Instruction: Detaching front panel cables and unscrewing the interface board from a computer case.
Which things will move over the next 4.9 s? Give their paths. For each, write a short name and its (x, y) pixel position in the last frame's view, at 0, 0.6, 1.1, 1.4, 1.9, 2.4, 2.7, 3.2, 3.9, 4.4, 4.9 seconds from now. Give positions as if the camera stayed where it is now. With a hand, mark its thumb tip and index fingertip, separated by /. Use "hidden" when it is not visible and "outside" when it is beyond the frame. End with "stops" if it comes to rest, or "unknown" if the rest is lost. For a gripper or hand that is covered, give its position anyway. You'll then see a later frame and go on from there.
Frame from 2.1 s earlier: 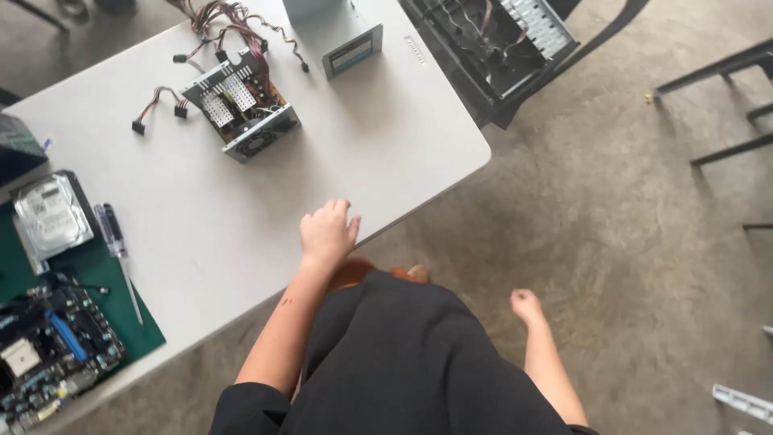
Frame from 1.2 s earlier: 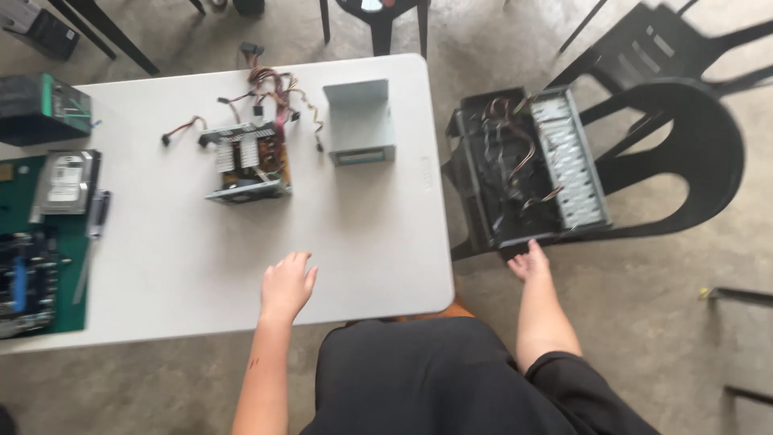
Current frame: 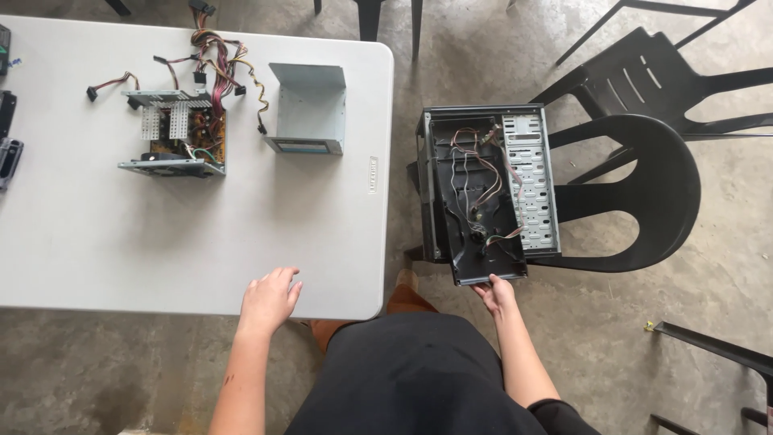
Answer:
black front case panel: (478, 199) (370, 212) (210, 283) (180, 249) (132, 233) (106, 230) (99, 226) (115, 231) (120, 226) stops
small interface board with ribbon cable: (495, 132) (297, 125) (111, 251) (80, 220) (33, 201) (4, 190) outside stops
bunch of thin panel wires: (477, 179) (348, 201) (172, 285) (143, 256) (91, 238) (65, 229) (61, 231) (82, 227) (67, 216) stops
left hand: (298, 285)/(297, 275) (176, 292)/(178, 280) (83, 302)/(77, 292) (69, 288)/(52, 273) (18, 278)/outside outside outside (133, 246)/(128, 238) (122, 220)/(128, 221) (125, 224)/(134, 224) (128, 227)/(132, 226)
right hand: (490, 271)/(491, 273) (473, 269)/(468, 252) (290, 270)/(298, 261) (234, 271)/(247, 243) (184, 266)/(190, 242) (180, 264)/(201, 256) (173, 268)/(196, 257) (164, 271)/(189, 263) (174, 268)/(197, 265) stops

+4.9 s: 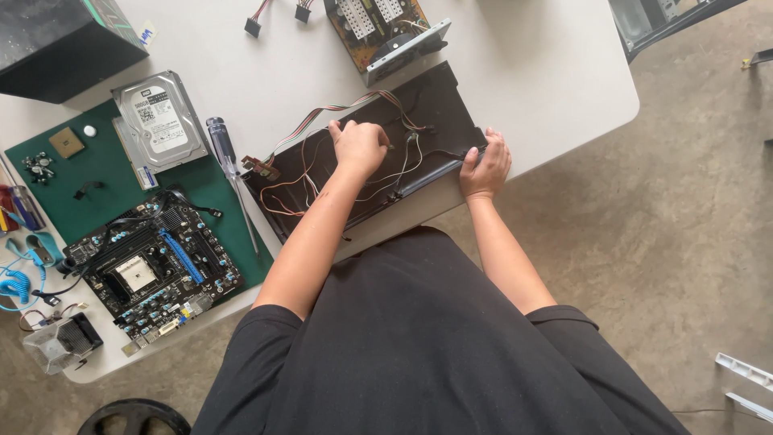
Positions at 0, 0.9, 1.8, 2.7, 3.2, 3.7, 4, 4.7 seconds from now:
black front case panel: (365, 152) (363, 150) (361, 137) (366, 136) stops
small interface board with ribbon cable: (260, 168) (260, 168) (255, 121) (259, 129) (259, 124) stops
bunch of thin panel wires: (316, 167) (314, 166) (321, 146) (344, 151) (341, 148) (342, 149) (344, 152) (363, 127)
left hand: (382, 149)/(384, 146) (375, 145)/(373, 134) (388, 128)/(387, 118) (316, 194)/(297, 164) (314, 190)/(299, 164) (317, 193)/(287, 160) (311, 188)/(302, 182) (341, 139)/(337, 134)

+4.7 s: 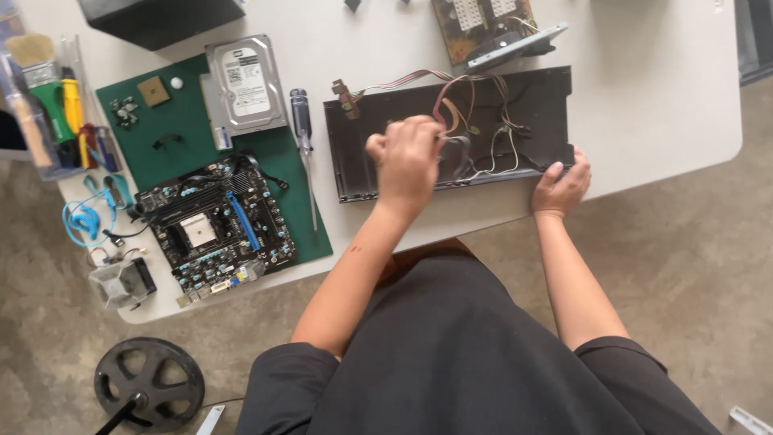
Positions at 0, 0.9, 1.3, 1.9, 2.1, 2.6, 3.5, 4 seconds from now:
black front case panel: (451, 134) (450, 137) (454, 128) (460, 124) (464, 126) (458, 131) stops
small interface board with ribbon cable: (345, 99) (345, 99) (345, 99) (345, 99) (345, 101) (343, 105) (86, 175) hidden
bunch of thin panel wires: (457, 127) (553, 114) (526, 90) (503, 80) (483, 106) stops
left hand: (441, 138)/(439, 133) (567, 104)/(605, 93) (519, 104)/(604, 39) outside (350, 79)/(342, 53) (351, 106)/(334, 93) (51, 202)/(43, 193) unknown
right hand: (557, 162)/(572, 154) (563, 161)/(575, 148) (561, 160)/(572, 148) (561, 160)/(572, 152) (562, 160)/(572, 152) (563, 161)/(572, 153) (567, 161)/(580, 147) (442, 177)/(427, 165)

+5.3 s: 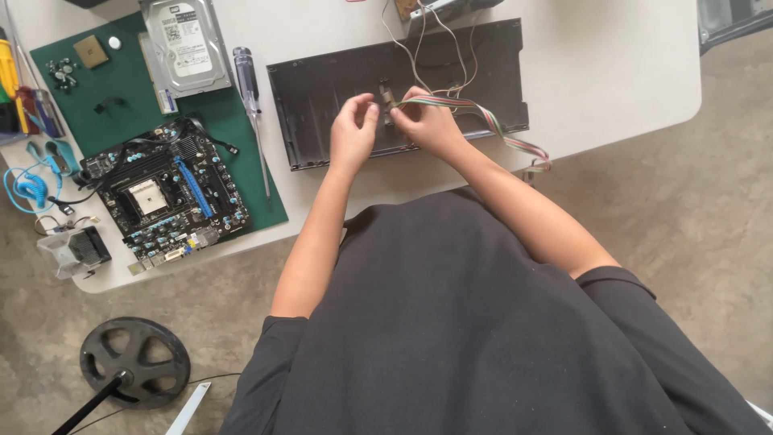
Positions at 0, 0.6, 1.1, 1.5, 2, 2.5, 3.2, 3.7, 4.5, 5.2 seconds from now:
black front case panel: (399, 97) (398, 93) (397, 94) (397, 94) (395, 98) (397, 103) (408, 102) (414, 109) stops
small interface board with ribbon cable: (388, 103) (386, 93) (390, 93) (389, 94) (392, 97) (402, 103) (400, 106) (401, 110) (404, 114) (411, 118)
left hand: (373, 105)/(371, 95) (289, 137)/(283, 125) (289, 137)/(283, 125) (287, 138)/(281, 125) (285, 142)/(280, 127) (288, 151)/(300, 143) (305, 163)/(304, 156) (329, 166)/(318, 155) (326, 182)/(314, 164) (325, 172)/(307, 153)
right hand: (387, 116)/(397, 115) (383, 101)/(393, 104) (394, 97)/(400, 96) (391, 101)/(397, 101) (395, 103)/(402, 105) (406, 112)/(416, 114) (402, 113)/(412, 116) (408, 122)/(408, 119) (423, 135)/(420, 132) (433, 118)/(422, 122)

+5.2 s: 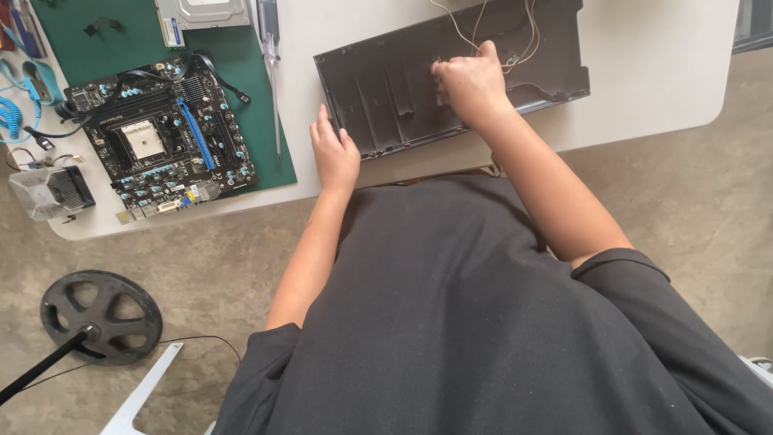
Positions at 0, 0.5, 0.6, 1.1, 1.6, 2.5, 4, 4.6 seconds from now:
left hand: (342, 130)/(325, 106) (340, 130)/(326, 106) (339, 130)/(326, 106) (339, 128)/(327, 105) (340, 126)/(324, 101) (343, 128)/(327, 102) (199, 111)/(190, 96) outside
right hand: (463, 85)/(452, 88) (446, 86)/(451, 68) (446, 87)/(451, 70) (448, 90)/(451, 77) (448, 86)/(446, 71) (447, 80)/(445, 59) (397, 157)/(384, 151) (358, 171)/(341, 174)

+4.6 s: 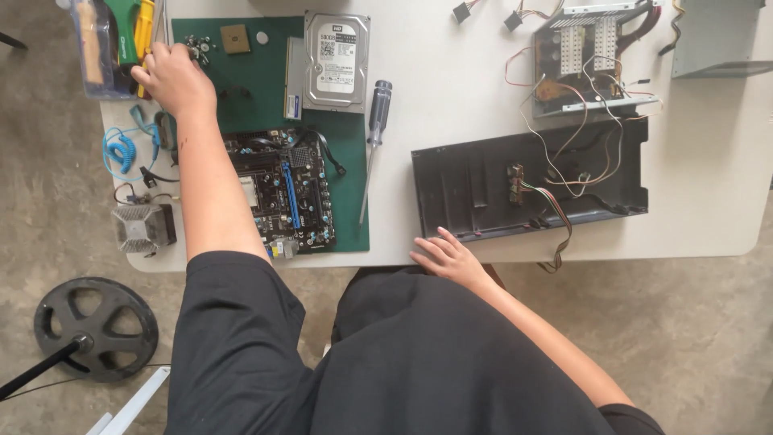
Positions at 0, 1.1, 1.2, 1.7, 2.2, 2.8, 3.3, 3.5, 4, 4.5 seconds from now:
clear-handled screwdriver: (373, 143) (373, 143) (373, 143) (373, 143) (373, 143) (364, 133) (591, 176) (692, 232) (712, 258) (722, 270)
small silver screw: hidden hidden hidden hidden hidden hidden (409, 206) (515, 197) (564, 209) (551, 214)
left hand: (187, 61)/(186, 53) (198, 50)/(202, 48) (236, 72)/(239, 72) (380, 186)/(378, 183) (374, 209)/(374, 212) (364, 267)/(365, 268) (406, 208)/(406, 201) (510, 195)/(513, 185) (559, 207)/(561, 201) (549, 210)/(549, 206)
right hand: (427, 251)/(412, 252) (480, 252)/(469, 241) (485, 252)/(475, 240) (507, 253)/(499, 242) (505, 245)/(494, 242) (361, 108)/(379, 87) (643, 184)/(647, 153) (755, 264)/outside outside outside

